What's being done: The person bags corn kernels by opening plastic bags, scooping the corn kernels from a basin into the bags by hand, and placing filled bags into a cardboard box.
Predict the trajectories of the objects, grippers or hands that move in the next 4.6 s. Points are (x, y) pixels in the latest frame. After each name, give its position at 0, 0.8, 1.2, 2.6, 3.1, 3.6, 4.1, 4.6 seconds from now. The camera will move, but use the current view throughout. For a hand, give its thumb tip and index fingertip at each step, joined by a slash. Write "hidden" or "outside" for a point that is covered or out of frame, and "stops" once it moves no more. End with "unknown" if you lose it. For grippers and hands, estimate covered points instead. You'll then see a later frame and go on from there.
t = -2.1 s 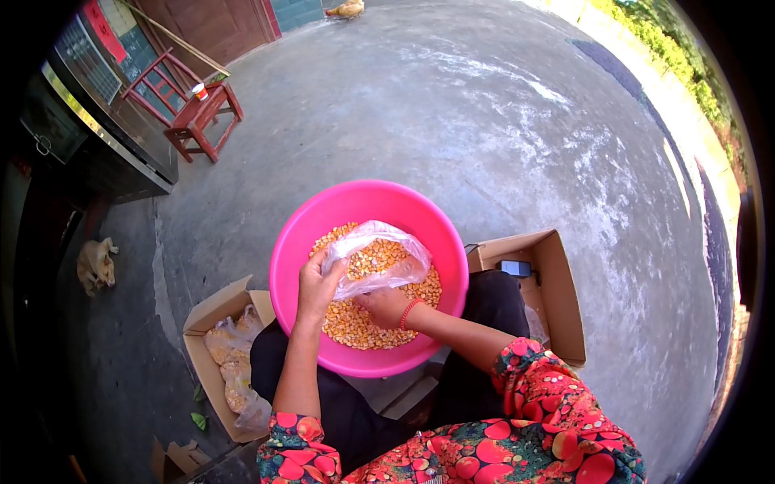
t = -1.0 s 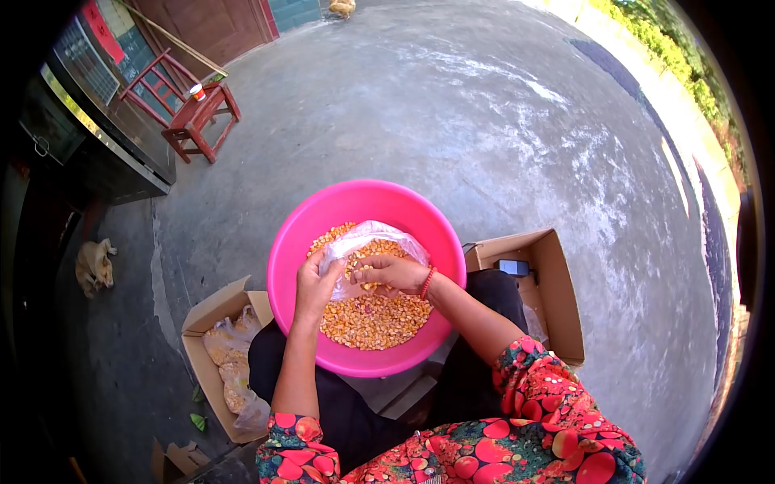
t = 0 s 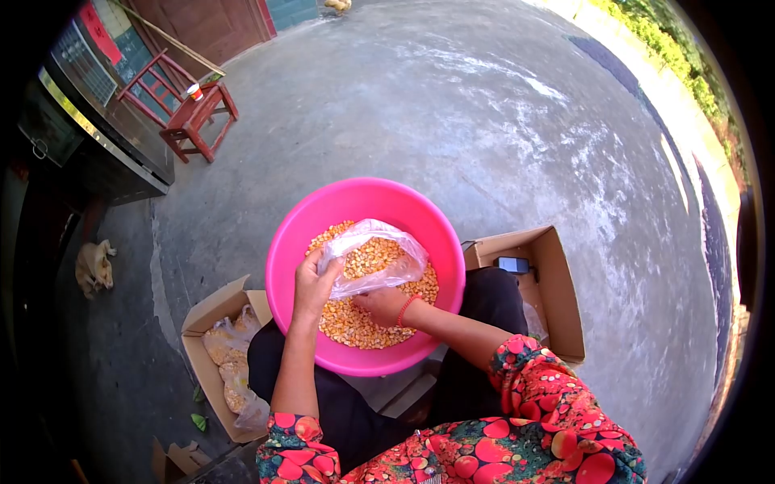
clear plastic bag of corn kernels: (373, 257) (372, 255) (365, 258) (348, 268) (359, 270) (367, 274) (370, 273) (376, 275)
left hand: (341, 257)/(341, 250) (341, 257)/(341, 248) (340, 257)/(341, 248) (287, 259)/(295, 257) (316, 269)/(319, 261) (319, 262)/(325, 257) (350, 272)/(349, 265) (333, 260)/(340, 256)
right hand: (367, 314)/(362, 305) (356, 307)/(356, 314) (368, 249)/(360, 236) (382, 233)/(382, 238) (402, 229)/(396, 222) (382, 308)/(383, 309) (383, 307)/(372, 302) (377, 323)/(378, 312)

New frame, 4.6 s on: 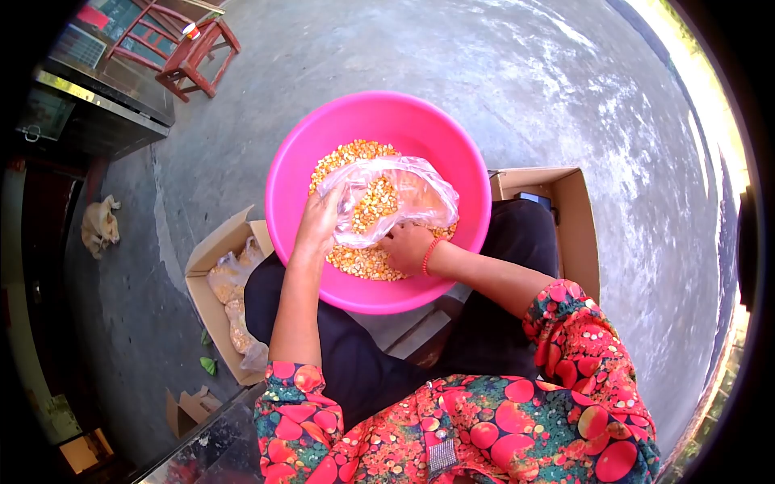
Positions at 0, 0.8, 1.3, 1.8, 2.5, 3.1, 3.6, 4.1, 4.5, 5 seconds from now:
clear plastic bag of corn kernels: (390, 198) (384, 193) (380, 201) (356, 190) (362, 173) (373, 200) (380, 202) (380, 193) (352, 172) (404, 208)
left hand: (340, 181)/(349, 176) (342, 184)/(346, 177) (333, 183)/(338, 173) (282, 176)/(296, 174) (272, 183)/(266, 170) (342, 219)/(340, 188) (379, 198)/(374, 172) (358, 188)/(356, 173) (329, 184)/(335, 174) (389, 199)/(389, 170)
right hand: (390, 253)/(391, 241) (376, 229)/(378, 243) (385, 173)/(381, 177) (415, 164)/(405, 157) (443, 130)/(435, 125) (385, 249)/(377, 245) (398, 247)/(369, 233) (412, 180)/(409, 154) (432, 147)/(413, 128) (387, 216)/(379, 199)

